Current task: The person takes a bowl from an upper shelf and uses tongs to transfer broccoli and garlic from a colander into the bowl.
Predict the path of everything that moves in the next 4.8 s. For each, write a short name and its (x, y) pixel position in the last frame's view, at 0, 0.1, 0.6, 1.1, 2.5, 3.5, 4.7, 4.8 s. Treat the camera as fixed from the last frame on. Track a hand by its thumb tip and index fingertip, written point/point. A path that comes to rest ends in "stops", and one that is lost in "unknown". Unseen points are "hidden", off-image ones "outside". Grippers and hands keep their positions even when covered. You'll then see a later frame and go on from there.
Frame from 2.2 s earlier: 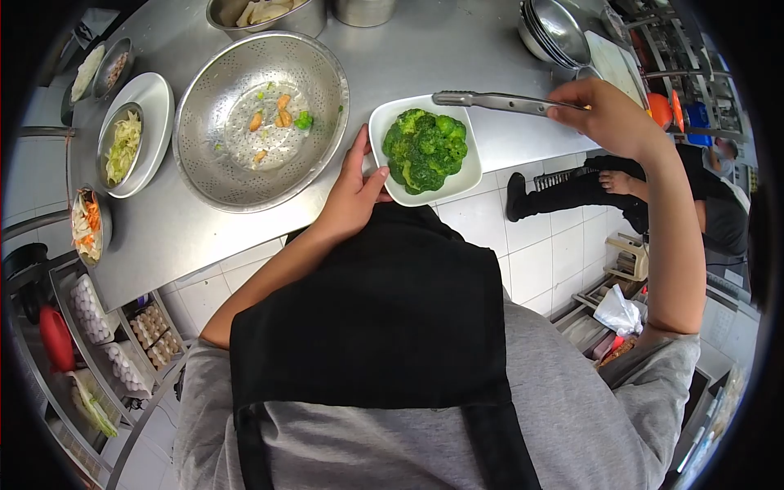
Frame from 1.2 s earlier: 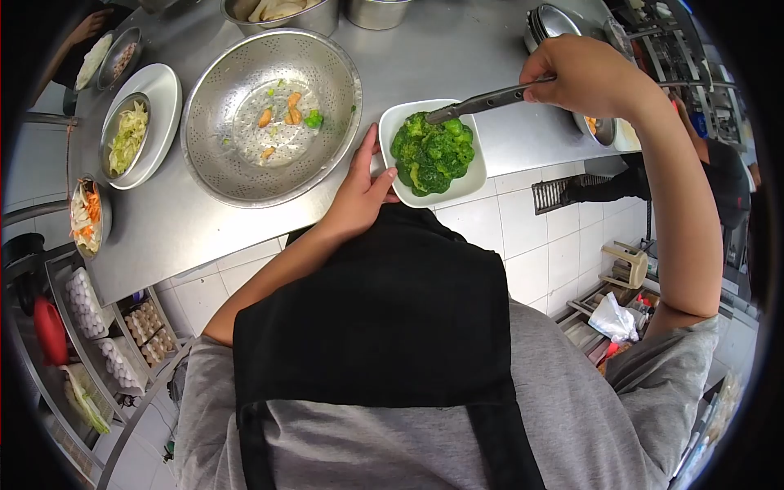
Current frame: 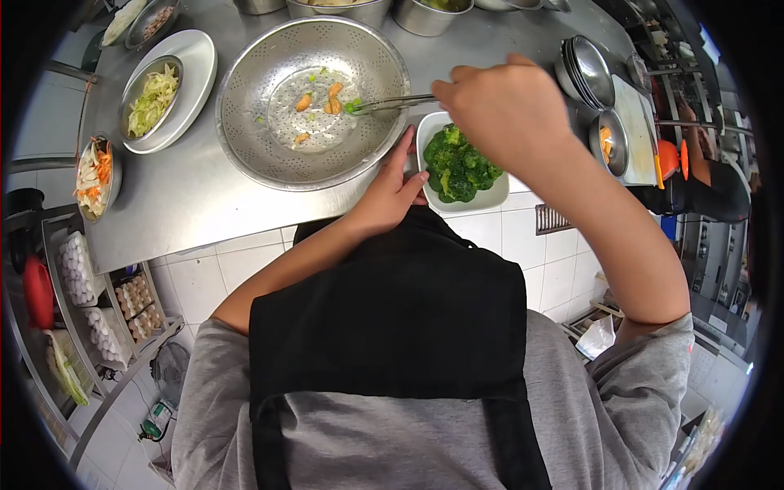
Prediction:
metal tongs: (423, 99) (452, 99) (530, 207) (536, 211) (542, 167) (358, 92) (539, 156) (542, 171)
small broccoli floret: (353, 107) (367, 97) hidden hidden hidden hidden hidden hidden
browned garlic clove: (304, 102) (304, 102) (304, 102) (304, 102) (304, 102) (301, 106) (463, 124) (466, 139)
right hand: (468, 107)/(464, 99) (500, 112)/(507, 106) (551, 242)/(544, 240) (562, 244)/(565, 238) (562, 202)/(569, 193) (409, 93)/(403, 89) (591, 189)/(590, 163) (590, 194)/(588, 172)

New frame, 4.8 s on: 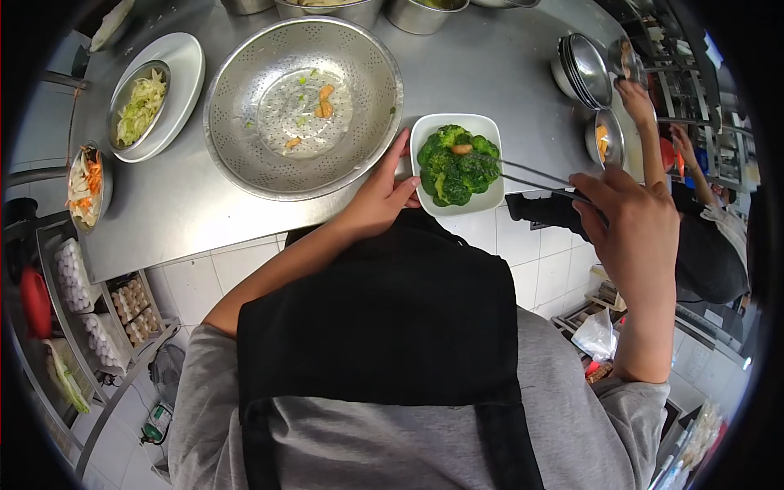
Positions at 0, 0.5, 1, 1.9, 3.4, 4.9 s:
metal tongs: (539, 179) (524, 146) (518, 124) (391, 74) (442, 116) (528, 239)
browned garlic clove: (462, 148) (460, 179) stops
browned garlic clove: (326, 92) (326, 92) (326, 92) (328, 95) hidden (472, 144)
browned garlic clove: (326, 108) (326, 108) (326, 108) (326, 108) (326, 108) (490, 181)
left hand: (416, 180)/(404, 131) (415, 179)/(408, 131) (416, 181)/(407, 131) (417, 180)/(405, 130) (416, 171)/(395, 136) (420, 191)/(412, 157)
right hand: (588, 204)/(586, 181) (578, 171)/(571, 149) (580, 128)/(559, 109) (438, 83)/(438, 67) (503, 147)/(502, 129) (543, 279)/(547, 277)

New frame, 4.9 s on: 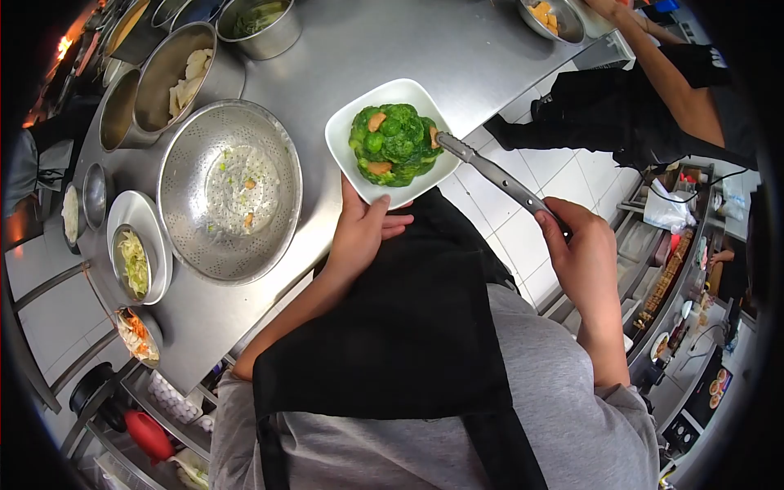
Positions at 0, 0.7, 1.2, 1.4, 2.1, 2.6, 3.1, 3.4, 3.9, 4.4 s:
metal tongs: (500, 179) (510, 161) (270, 177) (270, 179) (278, 175) (272, 176) (477, 155) (488, 160) (487, 151) (465, 153)
square white bowl: (393, 143) (399, 140) (403, 125) (391, 132) (390, 132) (398, 131) (400, 138) (400, 140) (399, 140) (394, 136)
small garlic piece: (250, 184) (250, 184) (250, 184) (250, 184) (246, 181) (240, 184) (336, 154) (414, 138) (413, 131) (413, 126)
left hand: (373, 191)/(351, 162) (362, 175)/(360, 155) (371, 174)/(349, 151) (366, 173)/(338, 148) (369, 174)/(333, 142) (373, 175)/(356, 151) (364, 175)/(337, 147) (364, 174)/(340, 146) (363, 176)/(340, 147) (364, 178)/(347, 159)
right hand: (539, 216)/(546, 208) (562, 206)/(567, 185) (321, 171)/(316, 163) (312, 174)/(311, 166) (321, 172)/(318, 169) (319, 172)/(312, 164) (529, 183)/(534, 163) (533, 193)/(536, 168) (530, 192)/(534, 166) (502, 197)/(505, 172)

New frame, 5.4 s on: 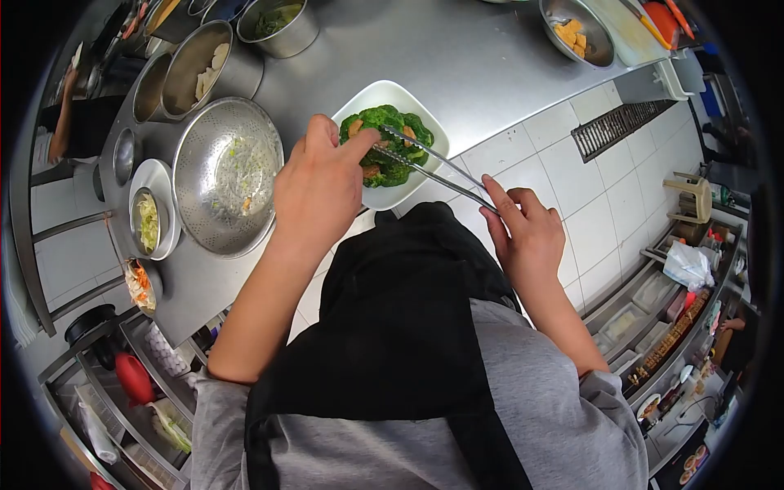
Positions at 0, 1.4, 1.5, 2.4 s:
metal tongs: (439, 169) (410, 107) (455, 131) (451, 133)
small garlic piece: (246, 205) (345, 100) (392, 106) hidden
left hand: (345, 169)/(372, 142) (295, 276)/(280, 275) (300, 271)/(284, 267) (340, 162)/(367, 128)
right hand: (485, 211)/(486, 178) (465, 133)/(467, 110) (502, 161)/(506, 141) (509, 163)/(504, 134)

